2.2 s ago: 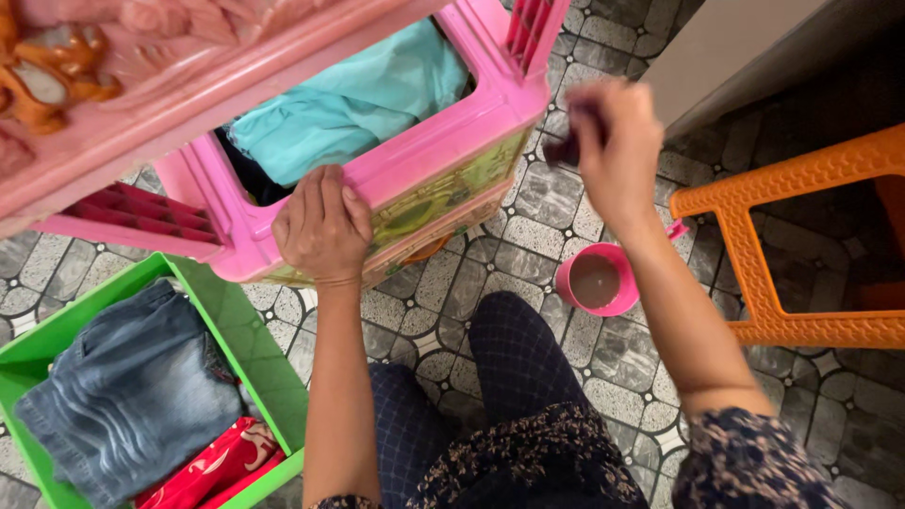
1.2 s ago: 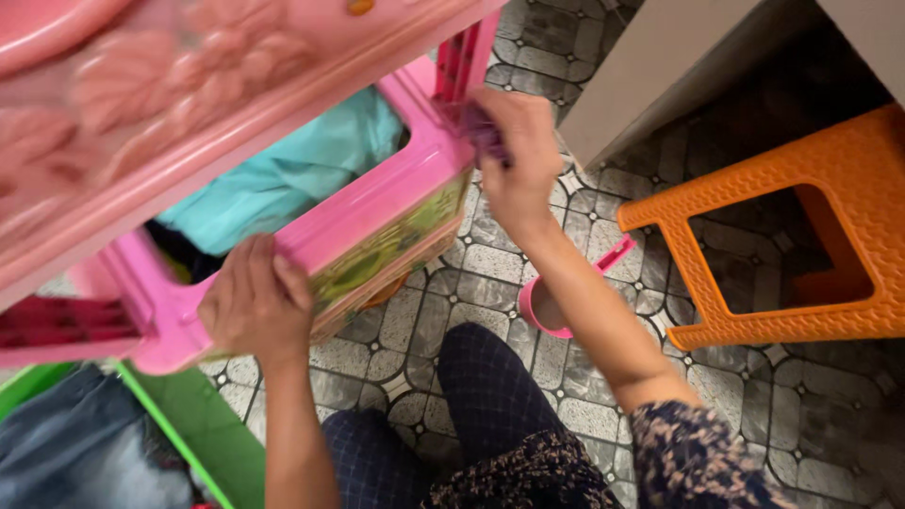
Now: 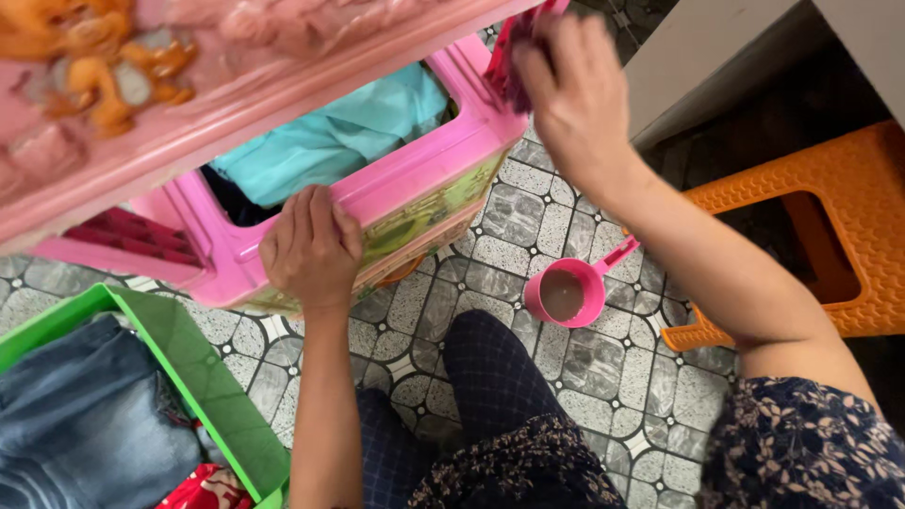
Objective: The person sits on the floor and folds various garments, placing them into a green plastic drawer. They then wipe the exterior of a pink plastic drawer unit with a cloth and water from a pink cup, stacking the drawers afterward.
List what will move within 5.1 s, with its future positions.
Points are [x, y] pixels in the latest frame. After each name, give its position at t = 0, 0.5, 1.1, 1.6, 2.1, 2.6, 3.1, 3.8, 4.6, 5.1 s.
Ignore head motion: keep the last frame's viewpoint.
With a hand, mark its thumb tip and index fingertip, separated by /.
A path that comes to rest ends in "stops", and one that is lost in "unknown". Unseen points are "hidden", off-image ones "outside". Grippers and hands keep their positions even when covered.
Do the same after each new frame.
purple cleaning cloth: [523, 71] [548, 59] [522, 60] [535, 147] [450, 106] [487, 141] [479, 114] [477, 104] [242, 221] [243, 271]
left hand: [331, 198]/[320, 188] [327, 202]/[318, 189] [322, 200]/[311, 187] [322, 204]/[313, 188] [319, 209]/[311, 191] [316, 206]/[310, 192] [320, 208]/[313, 194] [323, 221]/[302, 202] [225, 291]/[168, 269] [228, 298]/[173, 269]
right hand: [533, 72]/[531, 49] [545, 66]/[539, 24] [526, 52]/[515, 16] [536, 147]/[516, 127] [465, 117]/[457, 93] [502, 148]/[488, 110] [495, 125]/[483, 102] [508, 134]/[484, 93] [259, 229]/[228, 209] [274, 269]/[235, 267]

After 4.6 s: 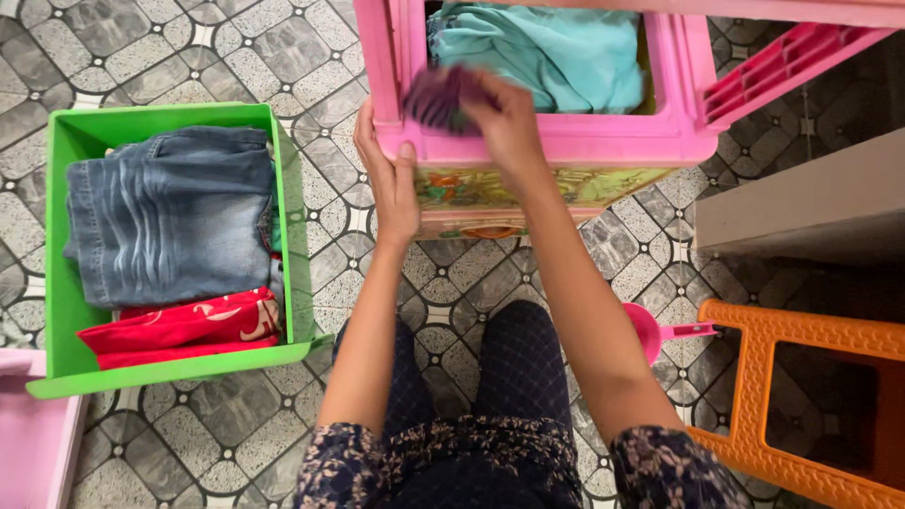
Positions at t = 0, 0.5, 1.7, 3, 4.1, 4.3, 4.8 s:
purple cleaning cloth: [441, 99] [428, 136] [465, 119] [418, 44] [352, 61] [358, 137] [368, 141]
left hand: [405, 143]/[368, 102] [406, 150]/[370, 104] [408, 153]/[376, 107] [388, 135]/[367, 94] [390, 141]/[374, 104] [399, 141]/[386, 111] [396, 142]/[373, 101]
right hand: [450, 113]/[437, 83] [451, 150]/[426, 128] [469, 147]/[462, 94] [412, 69]/[414, 42] [388, 98]/[357, 47] [368, 154]/[359, 117] [382, 148]/[365, 111]

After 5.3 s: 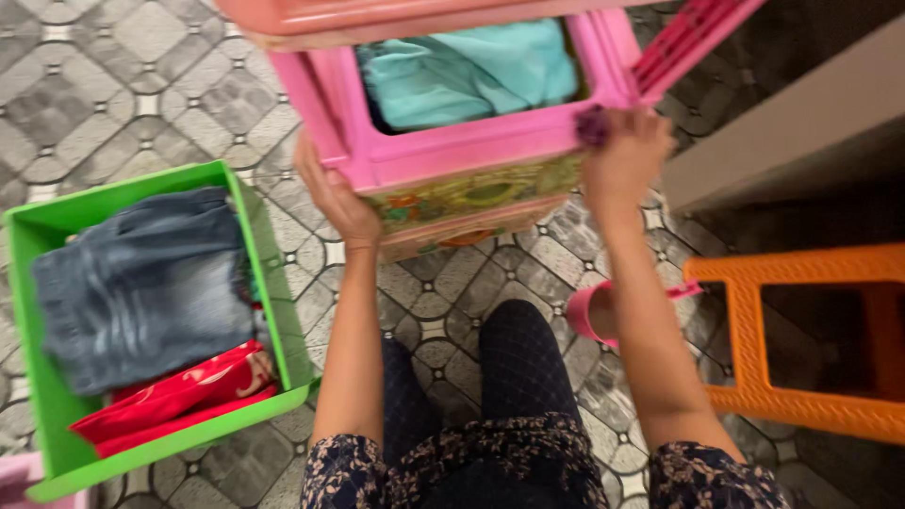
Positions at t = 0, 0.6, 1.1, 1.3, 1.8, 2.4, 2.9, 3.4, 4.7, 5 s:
purple cleaning cloth: [593, 127] [571, 128] [635, 130] [713, 56] [627, 58] [529, 249] [628, 88] [503, 204] [380, 162] [437, 150]
pink plastic drawer unit: [467, 110] [467, 110] [467, 110] [467, 110] [486, 83] [491, 125] [472, 132] [484, 140] [431, 120] [417, 127]
left hand: [328, 170]/[308, 126] [356, 157]/[282, 155] [421, 141]/[385, 107] [419, 144]/[369, 120] [427, 143]/[360, 116] [289, 131]/[251, 106] [389, 239]/[384, 236] [388, 236]/[396, 236] [303, 203]/[283, 180] [293, 199]/[288, 188]
right hand: [594, 135]/[591, 120] [569, 140]/[562, 115] [654, 127]/[643, 108] [699, 53]/[686, 46] [664, 52]/[633, 58] [531, 249]/[523, 229] [615, 94]/[630, 86] [521, 203]/[515, 185] [378, 161]/[371, 173] [351, 210]/[325, 221]

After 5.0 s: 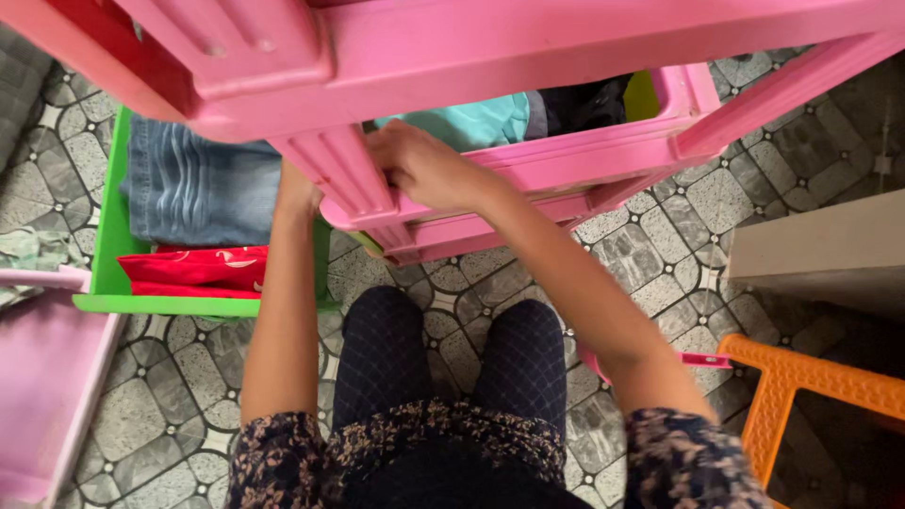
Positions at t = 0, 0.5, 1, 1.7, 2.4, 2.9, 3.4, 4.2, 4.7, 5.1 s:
purple cleaning cloth: [489, 143] [582, 153] [444, 184] [424, 200] [627, 126] hidden hidden [602, 138] [625, 157] [459, 189]
pink plastic drawer unit: [488, 113] [492, 124] [494, 136] [503, 136] [500, 127] [505, 116] [498, 121] [495, 121] stops
left hand: [347, 143]/[346, 131] [330, 128]/[327, 119] [329, 204]/[320, 152] [371, 214]/[368, 172] [375, 204]/[375, 172] [378, 199]/[386, 162] [376, 200]/[384, 164] [370, 209]/[370, 185] [368, 212]/[366, 189] [365, 213]/[366, 193]
right hand: [390, 172]/[362, 174] [614, 170]/[585, 152] [471, 213]/[454, 179] [437, 238]/[430, 198] [652, 123]/[668, 127] [639, 121]/[650, 128] [609, 131]/[615, 143] [592, 146]/[605, 135] [616, 182]/[611, 141] [475, 209]/[473, 172]

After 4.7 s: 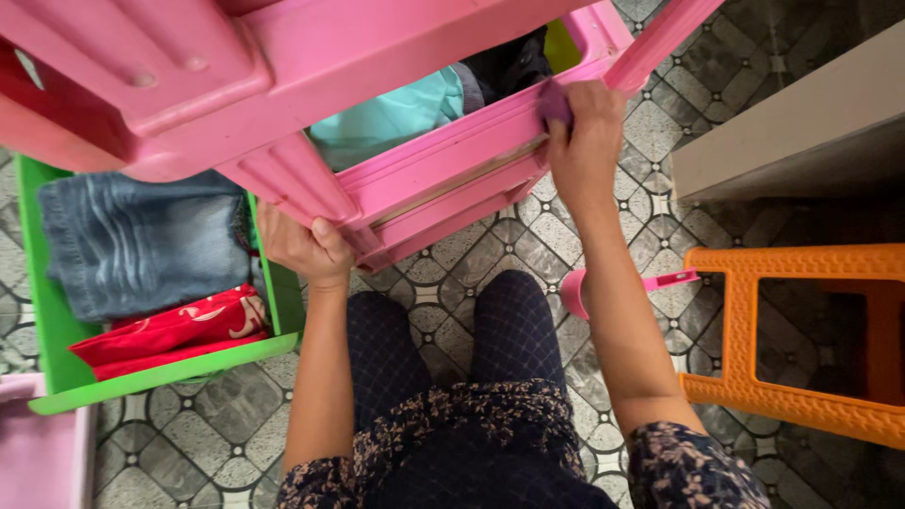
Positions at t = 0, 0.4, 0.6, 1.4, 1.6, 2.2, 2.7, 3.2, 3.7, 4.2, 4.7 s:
purple cleaning cloth: [554, 105] [406, 173] [527, 115] [463, 159] [521, 130] [424, 200] [352, 184] [454, 145] [511, 93] [498, 110] [503, 110]
pink plastic drawer unit: [421, 110] [422, 103] [420, 101] [418, 112] [421, 111] [419, 112] [427, 107] [432, 109] [423, 102] [434, 95] [435, 92]
left hand: [320, 215]/[313, 195] [317, 216]/[314, 198] [316, 215]/[312, 191] [310, 217]/[304, 189] [311, 220]/[305, 191] [312, 221]/[297, 188] [319, 219]/[311, 195] [324, 214]/[311, 188] [322, 217]/[302, 193] [453, 179]/[446, 143] [451, 142]/[426, 91]
right hand: [553, 131]/[538, 92] [427, 189]/[415, 153] [521, 126]/[520, 100] [473, 178]/[455, 143] [517, 143]/[511, 110] [425, 194]/[423, 169] [362, 200]/[356, 184] [442, 136]/[447, 126] [519, 98]/[523, 92] [516, 129]/[516, 111] [519, 131]/[517, 109]

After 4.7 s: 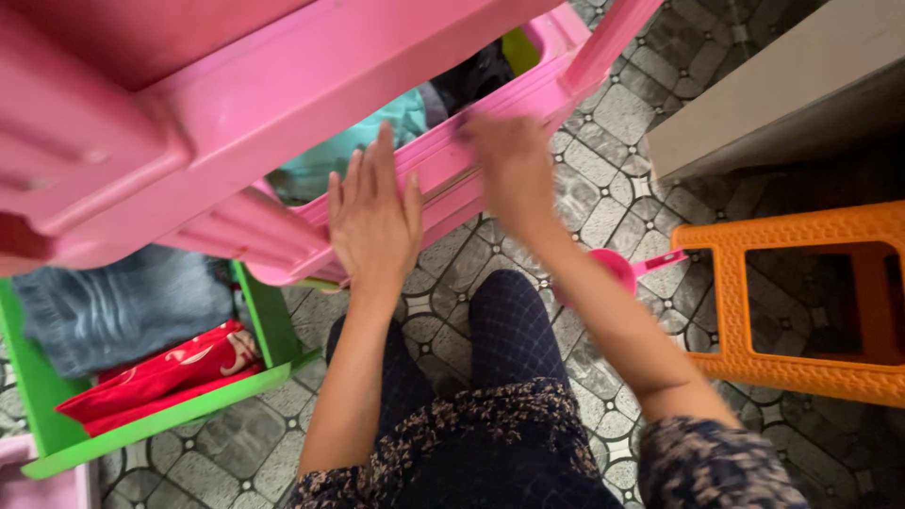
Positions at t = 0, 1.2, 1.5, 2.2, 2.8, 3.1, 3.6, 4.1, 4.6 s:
purple cleaning cloth: [465, 131] [318, 229] [532, 109] [390, 158] [475, 141] [343, 228] [429, 183] [200, 239] [153, 211]
pink plastic drawer unit: [389, 124] [372, 138] [376, 136] [377, 148] [384, 152] [388, 153] [388, 145] [379, 164] [345, 166]
left hand: [413, 174]/[379, 125] [269, 277]/[217, 229] [270, 279]/[231, 225] [277, 277]/[224, 227] [280, 279]/[231, 231] [285, 275]/[241, 227] [274, 289]/[226, 229] [224, 300]/[193, 221] [180, 320]/[170, 223]
right hand: [485, 151]/[479, 129] [344, 253]/[324, 236] [532, 122]/[518, 102] [395, 155]/[381, 146] [472, 163]/[480, 127] [381, 257]/[360, 231] [422, 230]/[412, 200] [256, 272]/[229, 272] [202, 250]/[156, 252]

